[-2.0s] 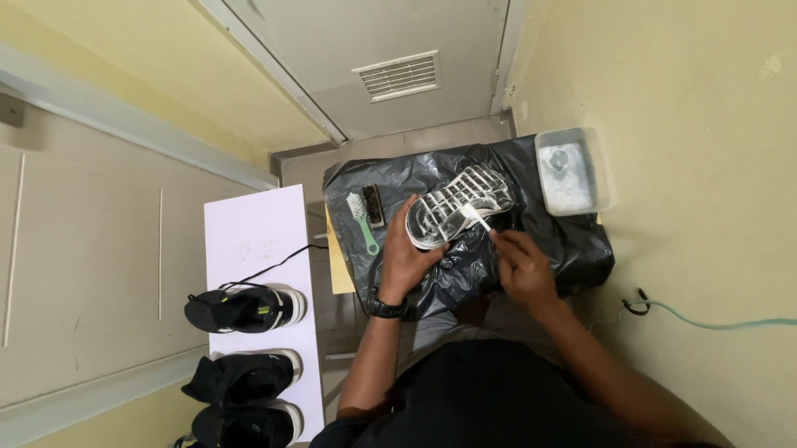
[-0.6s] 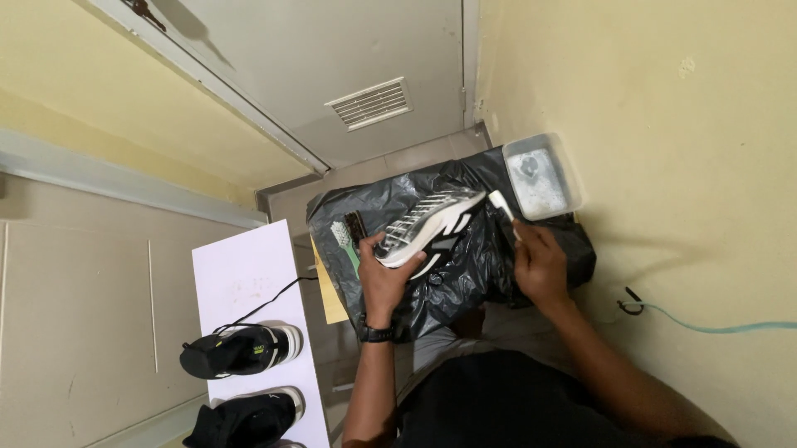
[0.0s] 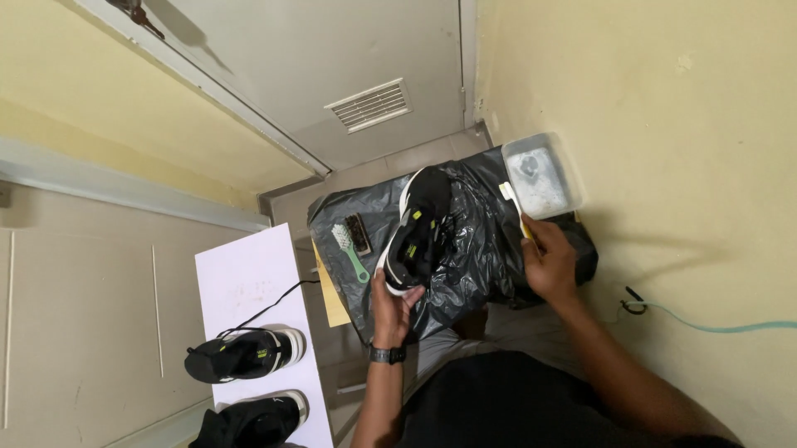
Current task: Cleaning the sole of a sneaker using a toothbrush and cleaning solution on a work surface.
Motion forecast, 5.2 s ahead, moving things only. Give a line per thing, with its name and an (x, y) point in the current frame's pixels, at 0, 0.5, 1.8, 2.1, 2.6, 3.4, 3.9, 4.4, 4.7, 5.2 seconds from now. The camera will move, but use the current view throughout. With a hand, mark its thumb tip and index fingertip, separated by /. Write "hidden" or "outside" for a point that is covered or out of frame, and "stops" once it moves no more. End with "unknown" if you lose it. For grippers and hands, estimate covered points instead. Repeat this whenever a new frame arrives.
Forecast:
black sneaker with white sole: (418, 230) (416, 237) (399, 230) (399, 230) (399, 230) (399, 230) (399, 230) (399, 230) (399, 230) (393, 239)
yellow and white toothbrush: (522, 219) (553, 185) (551, 182) (542, 179) (536, 185) (537, 173) (542, 179) (551, 215) (547, 213) (497, 216)
left hand: (378, 264)/(392, 268) (391, 295)/(395, 285) (434, 261)/(437, 224) (439, 227)/(425, 209) (436, 249)/(440, 221) (426, 278)/(408, 236) (425, 291)/(403, 255) (421, 285)/(394, 256) (419, 285)/(392, 261) (422, 282)/(367, 263)
right hand: (527, 238)/(524, 215) (557, 214)/(546, 190) (562, 208)/(552, 190) (555, 197)/(544, 183) (545, 204)/(546, 190) (547, 180)/(538, 168) (544, 177)/(542, 174) (559, 236)/(551, 213) (559, 240)/(548, 217) (508, 235)/(495, 215)

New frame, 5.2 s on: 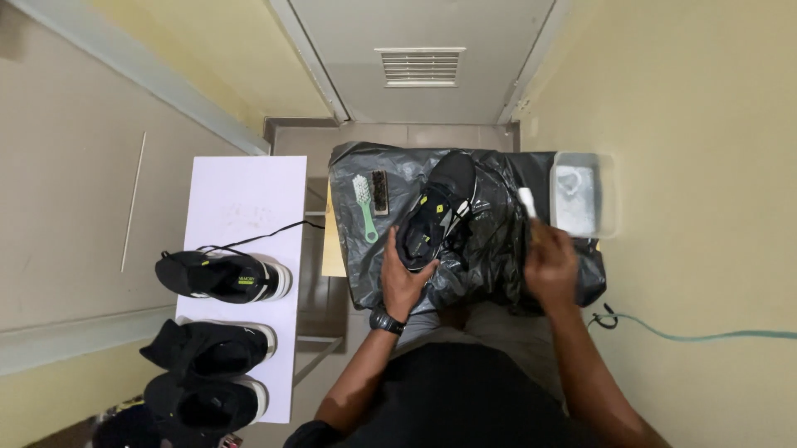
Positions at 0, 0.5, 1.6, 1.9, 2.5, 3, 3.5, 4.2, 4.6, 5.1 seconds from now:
yellow and white toothbrush: (534, 220) (478, 174) (457, 179) (446, 196) (467, 158) (443, 201) (454, 177) (464, 191) (483, 166) (474, 197)
left hand: (438, 262)/(389, 225) (433, 258)/(392, 224) (431, 255)/(411, 232) stops
right hand: (537, 243)/(533, 219) (486, 188)/(477, 181) (470, 187)/(455, 182) (454, 196)/(445, 198) (477, 172)/(482, 168) (457, 203)/(451, 202) (465, 187)/(470, 183) (475, 198)/(466, 198) (496, 182)/(479, 169) (487, 207)/(475, 203)

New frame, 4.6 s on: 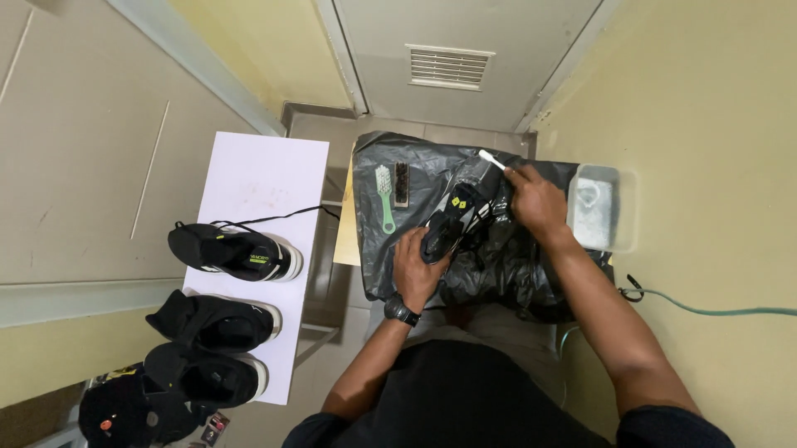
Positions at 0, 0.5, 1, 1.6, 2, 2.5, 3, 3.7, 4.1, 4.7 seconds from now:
yellow and white toothbrush: (507, 172) (494, 202) (511, 186) (494, 219) (516, 196) (555, 210) (597, 234) (601, 219) (607, 227) (607, 235)
left hand: (450, 254)/(428, 230) (449, 254)/(427, 230) (451, 254)/(428, 229) (453, 255)/(427, 228) (452, 256)/(426, 228) (456, 262)/(419, 223) (460, 254)/(443, 229) (453, 262)/(416, 224) (465, 257)/(457, 231) (494, 229)/(504, 222)
right hand: (518, 189)/(503, 175) (506, 213)/(495, 208) (520, 197)/(509, 193) (502, 229)/(492, 220) (521, 208)/(513, 201) (553, 234)/(551, 213) (596, 254)/(597, 244) (599, 240)/(599, 229) (607, 250)/(608, 236) (608, 258)/(608, 244)

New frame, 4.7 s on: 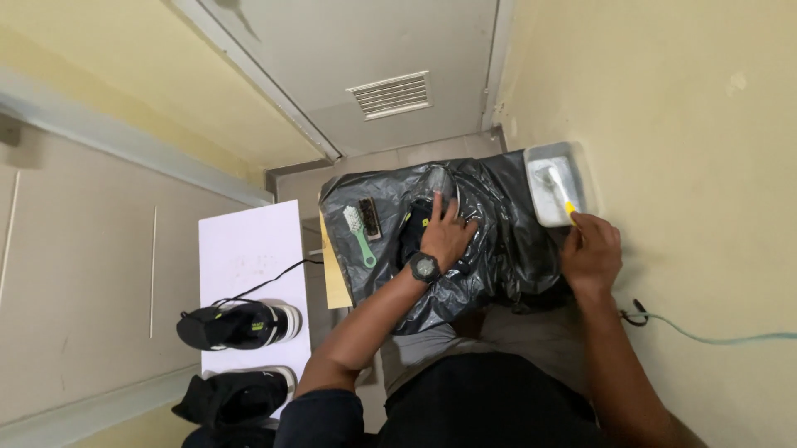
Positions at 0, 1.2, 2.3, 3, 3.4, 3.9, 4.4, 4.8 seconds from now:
yellow and white toothbrush: (569, 207) (563, 210) stops
left hand: (462, 233)/(471, 223) (427, 255)/(414, 262) (394, 246)/(402, 234) (402, 253)/(401, 239) (388, 237)/(366, 224) (403, 248)/(396, 224) (412, 248)/(401, 235) (412, 236)/(401, 228)

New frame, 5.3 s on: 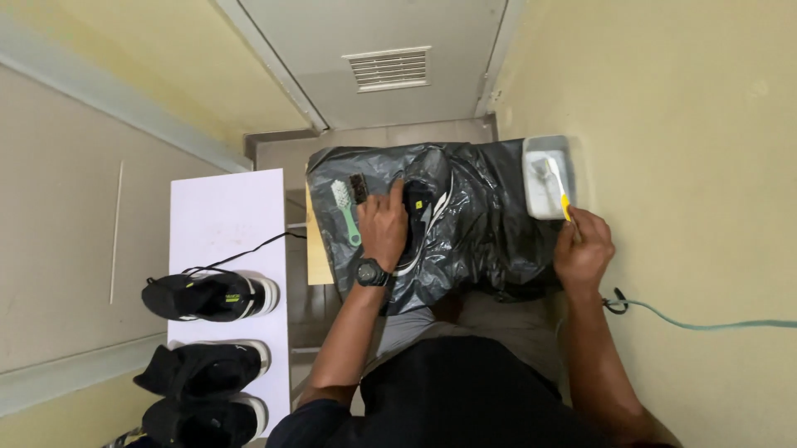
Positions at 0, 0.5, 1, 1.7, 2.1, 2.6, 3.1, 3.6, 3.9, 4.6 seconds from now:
yellow and white toothbrush: (564, 202) (554, 211) (462, 234) (457, 206) (438, 244) (555, 187) (533, 192) (452, 239) (462, 215) (456, 223)
left hand: (399, 208)/(398, 181) (411, 217)/(409, 204) (423, 242)/(402, 233) (410, 234)/(402, 236) (408, 232)/(401, 234) (414, 234)/(401, 234) (415, 235)/(401, 233) (408, 234)/(399, 233) stops
right hand: (570, 224)/(568, 208) (559, 234)/(557, 214) (476, 255)/(466, 236) (464, 225)/(456, 213) (450, 261)/(438, 250) (560, 203)/(555, 194) (539, 210)/(535, 193) (461, 252)/(451, 238) (468, 234)/(460, 218) (467, 245)/(455, 226)

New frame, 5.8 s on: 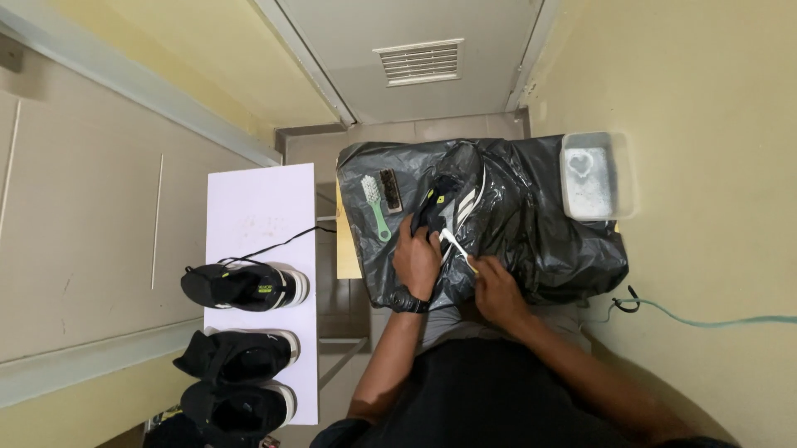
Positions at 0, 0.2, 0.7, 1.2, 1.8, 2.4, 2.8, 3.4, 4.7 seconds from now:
yellow and white toothbrush: (468, 259) (475, 228) (487, 242) (591, 192) stops
left hand: (435, 232)/(426, 229) (435, 234)/(426, 227) (439, 238)/(427, 224) (458, 248)/(430, 219) (451, 255)/(396, 218) (445, 242)/(402, 212) (442, 256)/(416, 226) (400, 239)/(376, 218) (367, 211)/(354, 189)
right hand: (481, 274)/(468, 260) (486, 251)/(475, 235) (496, 255)/(489, 239) (592, 216)/(594, 200) (595, 206)/(594, 192) (596, 203)/(597, 189) (573, 213)/(573, 212) (527, 241)/(524, 236) (518, 262)/(515, 249)

